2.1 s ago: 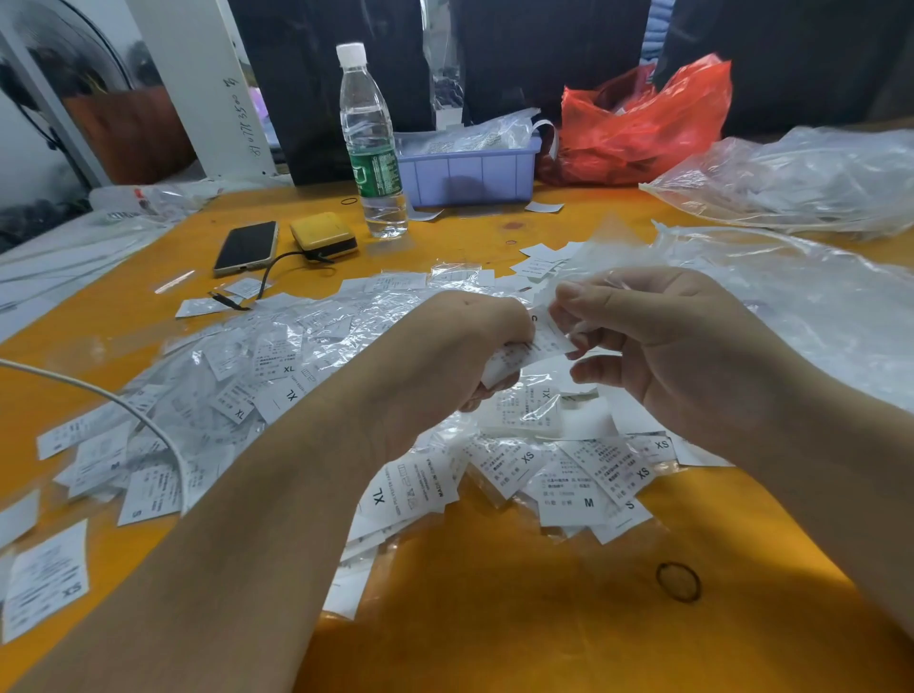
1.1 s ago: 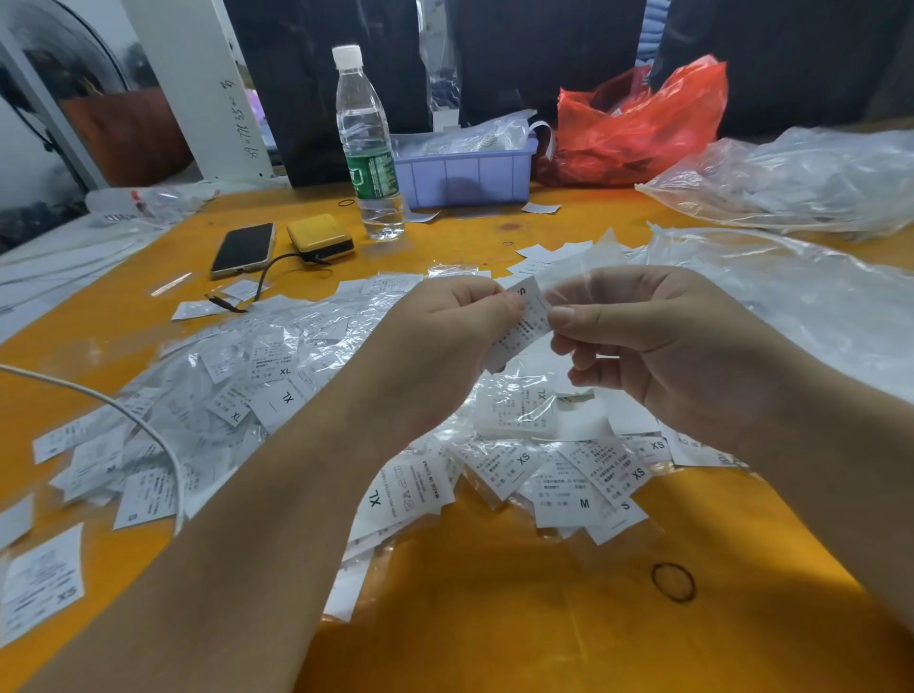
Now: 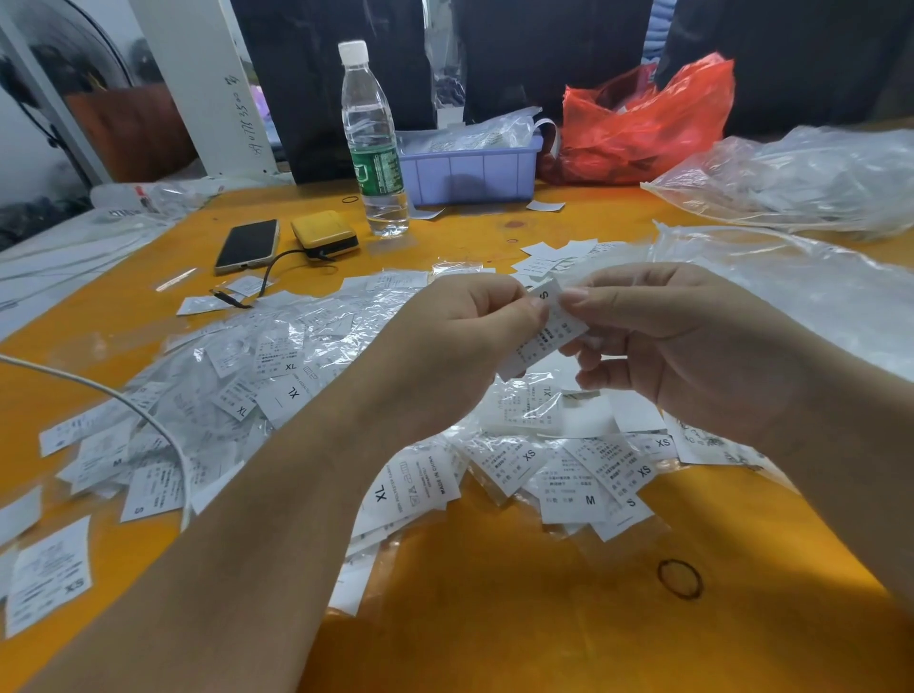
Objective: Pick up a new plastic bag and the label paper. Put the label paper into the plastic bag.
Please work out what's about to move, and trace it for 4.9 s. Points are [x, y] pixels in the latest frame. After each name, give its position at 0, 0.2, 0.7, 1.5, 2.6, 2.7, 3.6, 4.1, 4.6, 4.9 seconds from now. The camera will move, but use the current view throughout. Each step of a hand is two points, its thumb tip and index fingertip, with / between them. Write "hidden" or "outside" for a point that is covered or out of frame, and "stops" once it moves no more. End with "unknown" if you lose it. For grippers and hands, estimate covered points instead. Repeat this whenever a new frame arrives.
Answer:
white size S label paper: [543, 327] [543, 327] [536, 312] [536, 313] [529, 322] stops
left hand: [548, 298]/[548, 351] [560, 298]/[548, 345] [539, 293]/[535, 321] [542, 295]/[554, 302] [532, 290]/[545, 319] [531, 292]/[544, 321] [527, 298]/[535, 327] [526, 296]/[537, 326] [529, 291]/[540, 323] [534, 290]/[548, 320]
right hand: [568, 306]/[549, 322] [565, 315]/[554, 328] [576, 299]/[572, 305] [572, 295]/[578, 319] [574, 297]/[572, 312] [567, 305]/[568, 320] [564, 321]/[561, 334] [561, 325]/[556, 332] [559, 329]/[551, 343] [560, 324]/[555, 341]

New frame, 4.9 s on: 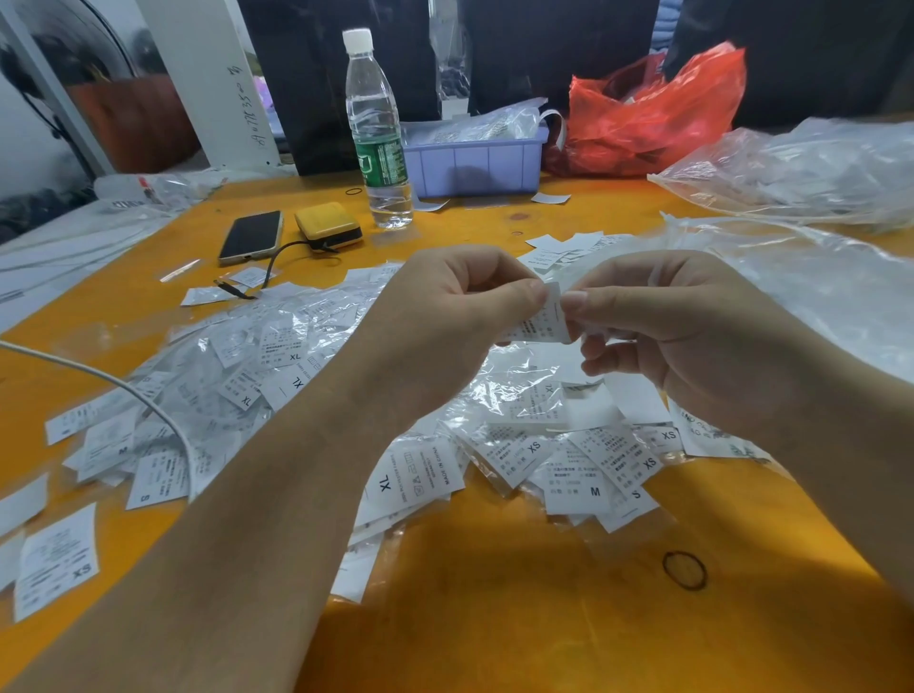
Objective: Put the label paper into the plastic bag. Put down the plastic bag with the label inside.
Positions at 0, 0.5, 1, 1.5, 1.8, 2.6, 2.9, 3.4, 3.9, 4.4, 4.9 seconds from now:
white size S label paper: [537, 314] [535, 314] [536, 315] [537, 317] [536, 319] [532, 296] [531, 300] [526, 289] [516, 274] [530, 288] [543, 296]
left hand: [540, 280]/[554, 311] [538, 277]/[549, 308] [541, 277]/[555, 306] [544, 282]/[561, 298] [550, 291]/[552, 303] [532, 279]/[543, 293] [534, 276]/[539, 293] [526, 258]/[538, 277] [523, 239]/[534, 257] [538, 259]/[549, 275] [565, 273]/[546, 249]
right hand: [567, 313]/[562, 331] [564, 324]/[553, 335] [568, 315]/[557, 332] [572, 322]/[553, 338] [568, 319]/[547, 329] [580, 297]/[577, 313] [578, 296]/[579, 318] [574, 291]/[587, 321] [576, 295]/[583, 323] [574, 289]/[580, 313] [573, 292]/[558, 299]

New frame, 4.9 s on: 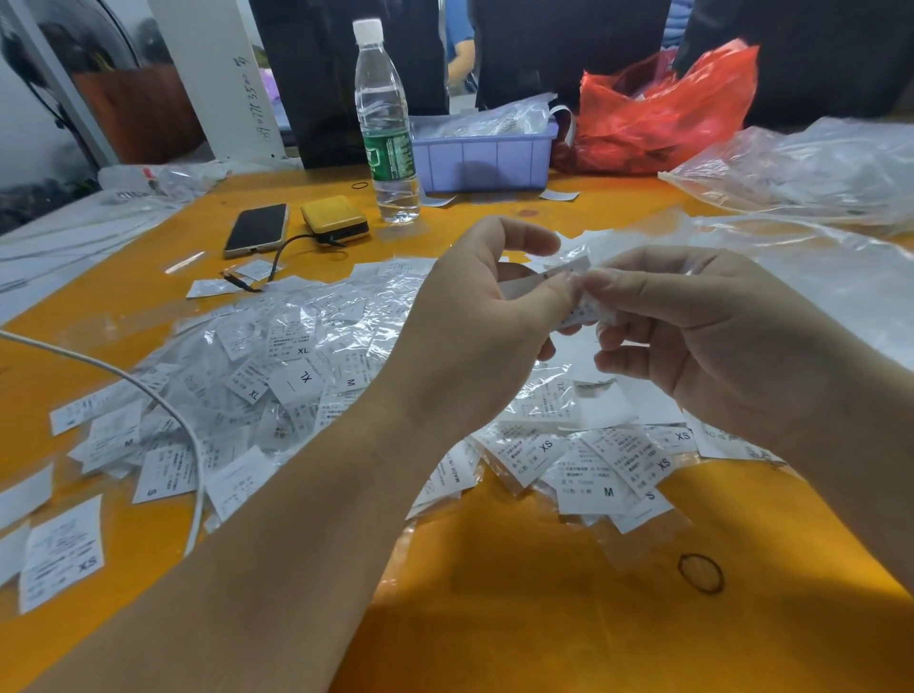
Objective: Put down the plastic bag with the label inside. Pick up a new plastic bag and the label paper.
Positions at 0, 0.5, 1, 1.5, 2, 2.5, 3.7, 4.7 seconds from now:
white size S label paper: [561, 291] [578, 269] [596, 263] [625, 270] [585, 325] [552, 436] stops
small clear plastic bag: [624, 260] [630, 248] [621, 254] [625, 267] [585, 322] [552, 436] stops
white size S label paper: hidden hidden hidden hidden hidden hidden [569, 352] [599, 357]
left hand: [583, 269]/[563, 245] [520, 270]/[531, 299] [561, 269]/[559, 291] [587, 289]/[586, 280] [555, 333]/[545, 319] [586, 399]/[586, 340] [571, 322]/[580, 332] [595, 327]/[614, 324]
right hand: [592, 288]/[576, 295] [613, 260]/[609, 269] [613, 260]/[606, 276] [587, 291]/[561, 294] [583, 318]/[585, 289] [593, 350]/[558, 351] [598, 332]/[552, 304] [706, 314]/[666, 259]

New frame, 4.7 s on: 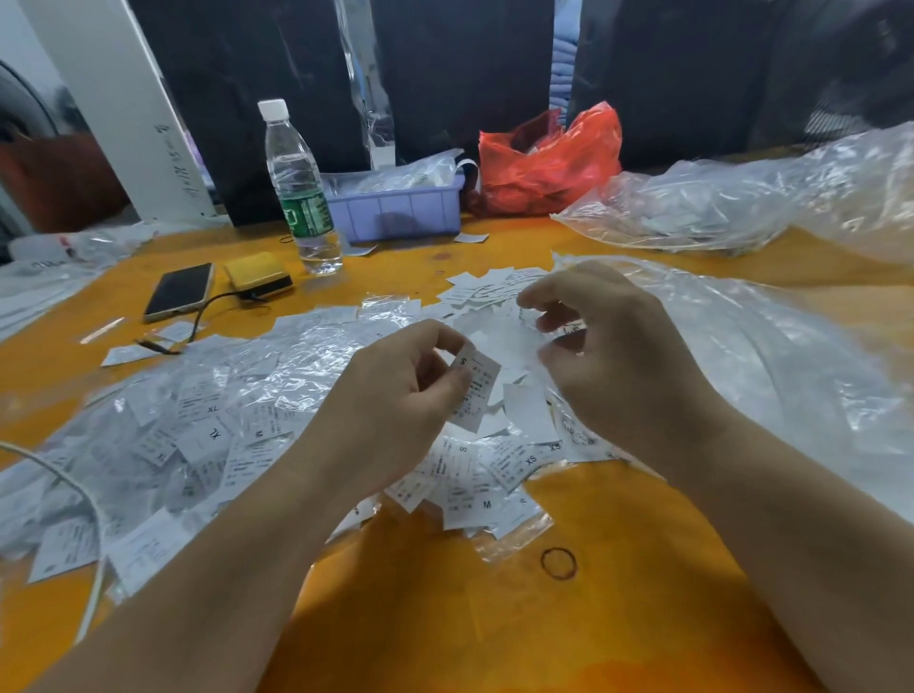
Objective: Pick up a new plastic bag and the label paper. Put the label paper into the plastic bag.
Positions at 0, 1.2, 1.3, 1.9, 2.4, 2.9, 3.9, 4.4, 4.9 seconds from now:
white size S label paper: [473, 387] [430, 377] [425, 377] [404, 375] [432, 361] [426, 374] [422, 335] stops
small clear plastic bag: [531, 332] [453, 363] [445, 358] [435, 342] [461, 312] [460, 310] [483, 292] [483, 293] [480, 302]
left hand: [468, 362]/[480, 357] [444, 343]/[446, 367] [443, 339]/[437, 363] [442, 320]/[412, 359] [437, 337]/[443, 348] [434, 350]/[440, 366] [432, 358]/[450, 337] [418, 337]/[449, 345] [414, 338]/[441, 351]
right hand: [558, 341]/[518, 299] [459, 362]/[434, 320] [428, 350]/[429, 317] [425, 353]/[435, 359] [484, 293]/[471, 314] [454, 329]/[458, 324] [480, 306]/[471, 316] [478, 300]/[474, 320] [471, 293]/[474, 317]

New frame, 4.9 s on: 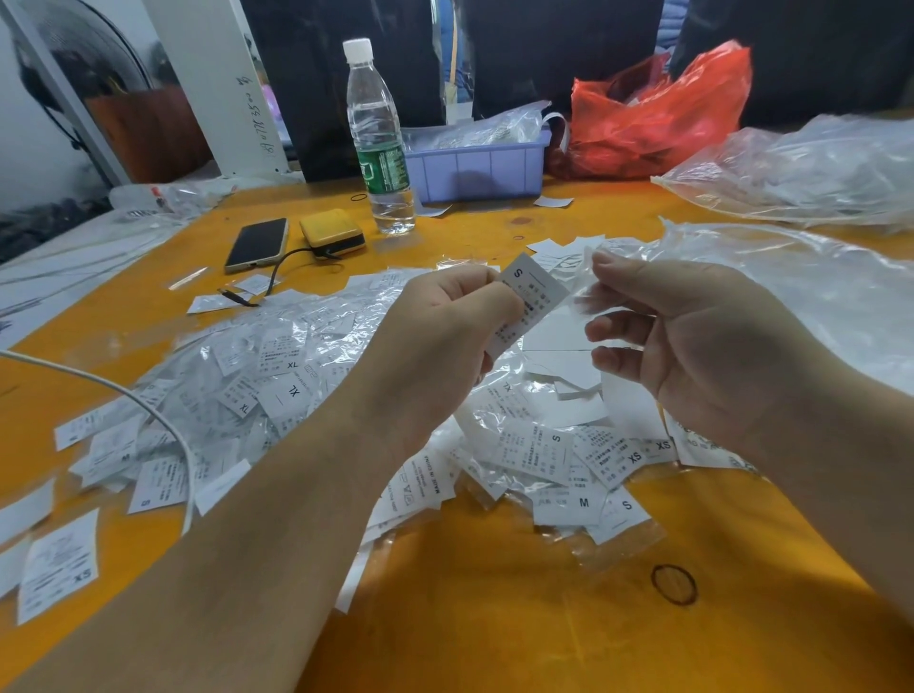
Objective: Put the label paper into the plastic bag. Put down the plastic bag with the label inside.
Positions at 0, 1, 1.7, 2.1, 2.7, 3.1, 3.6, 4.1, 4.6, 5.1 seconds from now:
white size S label paper: [524, 302] [511, 290] [522, 301] [533, 316] [541, 330] [540, 304] [565, 299] [571, 297] [579, 301] [550, 337]
small clear plastic bag: [600, 269] [597, 265] [596, 271] [595, 271] [590, 275] [589, 272] [585, 273] [581, 282] [579, 293] [550, 333]
left hand: [516, 307]/[544, 323] [501, 285]/[528, 311] [509, 298]/[541, 316] [535, 329]/[554, 344] [548, 342]/[551, 364] [561, 305]/[542, 303] [568, 303]/[554, 285] [542, 307]/[553, 264] [536, 302]/[547, 281] [529, 292]/[503, 325]
right hand: [590, 257]/[589, 287] [576, 267]/[579, 294] [564, 285]/[566, 305] [562, 286]/[567, 305] [551, 308]/[548, 330] [559, 306]/[539, 321] [558, 307]/[525, 323] [563, 300]/[532, 314] [553, 330]/[520, 330] [559, 337]/[546, 286]

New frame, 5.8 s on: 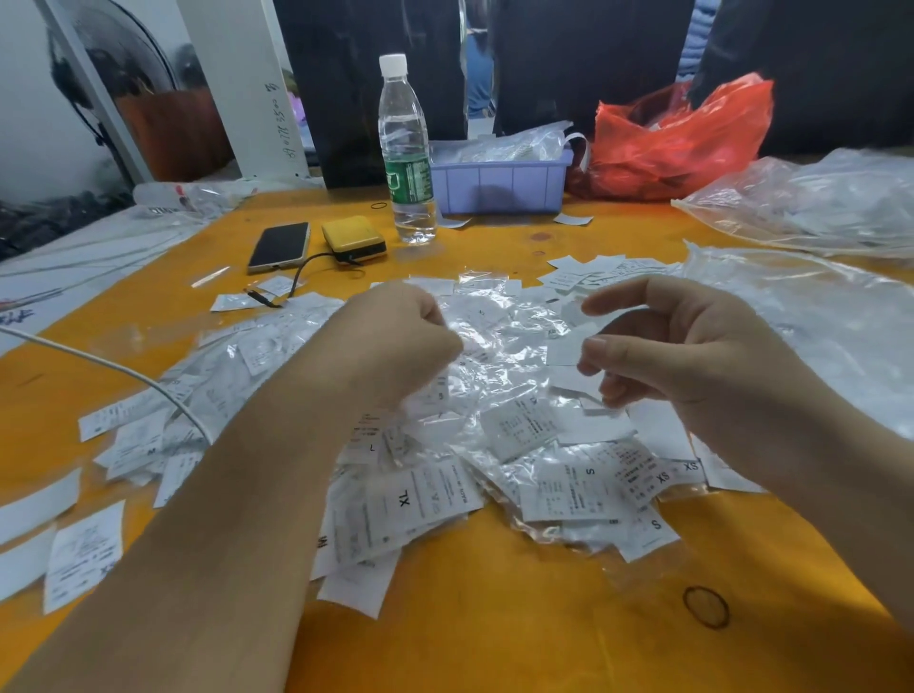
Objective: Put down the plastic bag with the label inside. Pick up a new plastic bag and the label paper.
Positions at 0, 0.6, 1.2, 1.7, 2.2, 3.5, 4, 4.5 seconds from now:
white size XS label paper: hidden [576, 424] [579, 387] [572, 342] [573, 358] [614, 380] hidden hidden
small clear plastic bag: hidden hidden hidden hidden hidden [703, 307] [607, 356] [577, 291]
left hand: [447, 338]/[456, 345] [545, 402]/[561, 385] [569, 394]/[591, 372] [585, 350]/[589, 362] [576, 362]/[574, 375] [614, 368]/[621, 381] [583, 341]/[587, 386] [569, 286]/[565, 321]
right hand: [578, 351]/[576, 312] [582, 411]/[567, 413] [588, 378]/[583, 400] [593, 346]/[597, 346] [603, 376]/[579, 388] [752, 294]/[700, 255] [609, 361]/[631, 309] [600, 262]/[589, 274]

